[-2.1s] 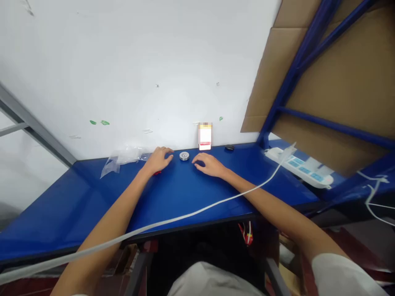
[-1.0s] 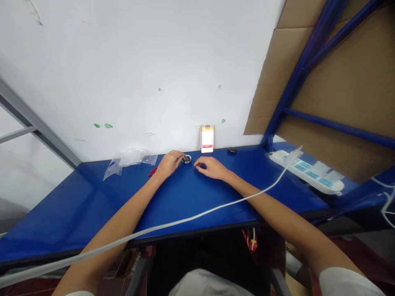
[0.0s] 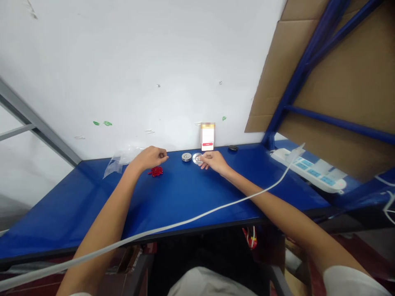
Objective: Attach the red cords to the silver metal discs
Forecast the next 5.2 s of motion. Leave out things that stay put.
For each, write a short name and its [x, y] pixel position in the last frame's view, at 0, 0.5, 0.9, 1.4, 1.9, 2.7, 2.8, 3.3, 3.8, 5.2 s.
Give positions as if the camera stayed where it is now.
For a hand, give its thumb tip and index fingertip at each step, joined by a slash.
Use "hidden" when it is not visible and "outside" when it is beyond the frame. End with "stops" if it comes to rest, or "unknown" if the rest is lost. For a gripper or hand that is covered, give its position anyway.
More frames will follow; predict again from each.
silver metal disc: [197, 159] [196, 159] [195, 160] [195, 159] [195, 160] [193, 163] [193, 163] [193, 167] [210, 158] hidden
red cord: hidden hidden [158, 162] [186, 157] [192, 160] [193, 162] [194, 162] [195, 164] [212, 156] hidden
left hand: [168, 158]/[166, 161] [159, 169]/[154, 170] [160, 163]/[158, 165] [185, 156]/[187, 157] [192, 162]/[193, 161] [193, 162]/[193, 162] [195, 162]/[194, 163] [197, 166]/[196, 170] [173, 159]/[172, 161] [168, 150]/[168, 151]
right hand: [196, 157]/[200, 162] [195, 157]/[196, 163] [195, 157]/[197, 163] [195, 158]/[195, 162] [194, 159]/[193, 162] [195, 163]/[193, 162] [195, 162]/[195, 163] [198, 162]/[196, 164] [213, 157]/[214, 157] [191, 159]/[190, 157]

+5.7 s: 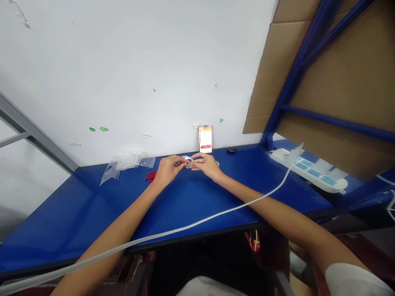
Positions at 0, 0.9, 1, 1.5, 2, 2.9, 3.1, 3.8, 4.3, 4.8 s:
silver metal disc: [188, 162] [187, 160] [187, 161] [187, 161] [185, 162] [186, 164] [189, 167] [186, 163] [191, 174] [205, 166]
red cord: [185, 164] [188, 161] [189, 162] [188, 162] [188, 161] [189, 163] [190, 164] [183, 162] [188, 170] [207, 164]
left hand: [186, 163]/[188, 162] [191, 162]/[189, 163] [190, 162]/[188, 163] [187, 161]/[187, 162] [189, 162]/[190, 162] [190, 163]/[190, 164] [189, 161]/[190, 158] [186, 161]/[186, 163] [191, 172]/[192, 172] [167, 156]/[169, 157]
right hand: [189, 163]/[191, 159] [190, 164]/[187, 162] [190, 163]/[188, 160] [189, 163]/[187, 159] [190, 162]/[187, 159] [192, 162]/[189, 163] [194, 163]/[191, 164] [202, 157]/[199, 158] [203, 167]/[201, 163] [207, 167]/[205, 167]

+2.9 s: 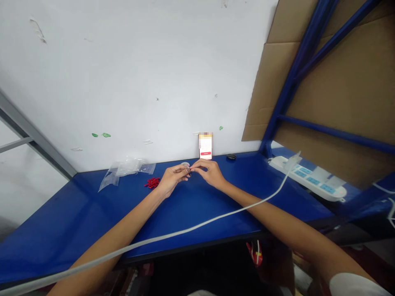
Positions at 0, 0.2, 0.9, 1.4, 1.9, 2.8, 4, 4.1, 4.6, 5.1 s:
silver metal disc: [187, 171] [190, 174] [186, 170] [191, 180] [206, 173] hidden hidden hidden hidden hidden
red cord: [190, 169] [190, 171] [184, 168] [189, 177] [207, 171] hidden hidden hidden hidden hidden
red cord: hidden hidden hidden hidden hidden [156, 171] [188, 169] [188, 168] [187, 168] [186, 171]
left hand: [191, 170]/[190, 171] [189, 168]/[190, 165] [187, 168]/[186, 169] [192, 179]/[192, 179] [167, 163]/[169, 163] [160, 168]/[159, 169] [187, 167]/[188, 167] [188, 167]/[189, 167] [187, 168]/[187, 168] [184, 174]/[186, 174]
right hand: [192, 168]/[190, 170] [194, 170]/[191, 171] [202, 163]/[200, 165] [203, 173]/[201, 169] [207, 174]/[205, 174] [199, 170]/[197, 171] [192, 168]/[189, 165] [192, 168]/[188, 164] [190, 170]/[185, 167] [188, 173]/[183, 171]

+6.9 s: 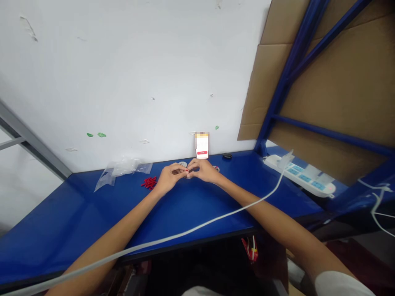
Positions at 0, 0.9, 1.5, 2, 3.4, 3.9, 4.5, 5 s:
silver metal disc: [187, 173] [205, 171] hidden hidden hidden hidden hidden hidden
red cord: [186, 171] [206, 168] hidden hidden hidden hidden hidden hidden
red cord: hidden hidden hidden [154, 178] [185, 167] stops
left hand: [189, 172]/[188, 172] [166, 158]/[168, 158] [155, 179]/[155, 179] [155, 179]/[155, 177] [182, 169]/[184, 169] [182, 170]/[183, 171] [181, 171]/[181, 173] [186, 168]/[186, 172]
right hand: [187, 176]/[186, 174] [208, 168]/[206, 167] [186, 171]/[180, 166] [189, 160]/[186, 158] [185, 168]/[190, 165] [184, 171]/[189, 167] [187, 173]/[180, 170] [186, 168]/[184, 171]

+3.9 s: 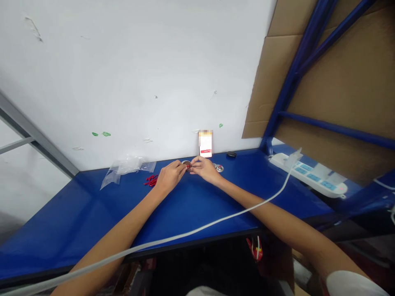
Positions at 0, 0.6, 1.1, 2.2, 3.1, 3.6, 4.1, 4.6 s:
silver metal disc: [188, 165] [187, 168] [187, 167] [208, 159] [216, 173] [218, 174] hidden hidden
red cord: [188, 166] [187, 168] [188, 167] [209, 155] [217, 169] hidden hidden hidden
red cord: hidden hidden hidden hidden hidden [156, 174] [167, 172] [177, 169]
left hand: [185, 169]/[186, 170] [185, 170]/[184, 172] [189, 167]/[189, 170] [182, 164]/[185, 164] [179, 166]/[182, 168] [158, 175]/[160, 175] [167, 174]/[169, 173] [177, 170]/[179, 169]
right hand: [188, 169]/[192, 165] [190, 171]/[184, 168] [190, 167]/[188, 169] [210, 154]/[209, 154] [216, 168]/[215, 168] [206, 166]/[207, 168] [195, 167]/[189, 163] [191, 164]/[190, 165]

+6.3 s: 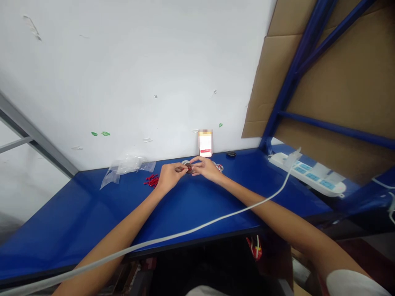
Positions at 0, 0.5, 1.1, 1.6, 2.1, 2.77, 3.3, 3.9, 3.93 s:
silver metal disc: [188, 167] [189, 167] [187, 169] [189, 168] [194, 168] [209, 171] hidden hidden hidden
red cord: [188, 169] [187, 170] [187, 170] [191, 168] [197, 166] [209, 167] hidden hidden hidden
left hand: [186, 170]/[188, 170] [185, 171]/[187, 170] [186, 173]/[187, 172] [191, 169]/[190, 170] [187, 167]/[188, 167] [187, 171]/[188, 172] [160, 177]/[159, 176] [153, 174]/[153, 176] [153, 172]/[154, 174]
right hand: [189, 169]/[190, 164] [189, 170]/[188, 164] [188, 175]/[183, 168] [191, 166]/[191, 168] [199, 162]/[198, 164] [211, 168]/[210, 168] [196, 165]/[193, 163] [193, 161]/[188, 159] [193, 160]/[189, 158]

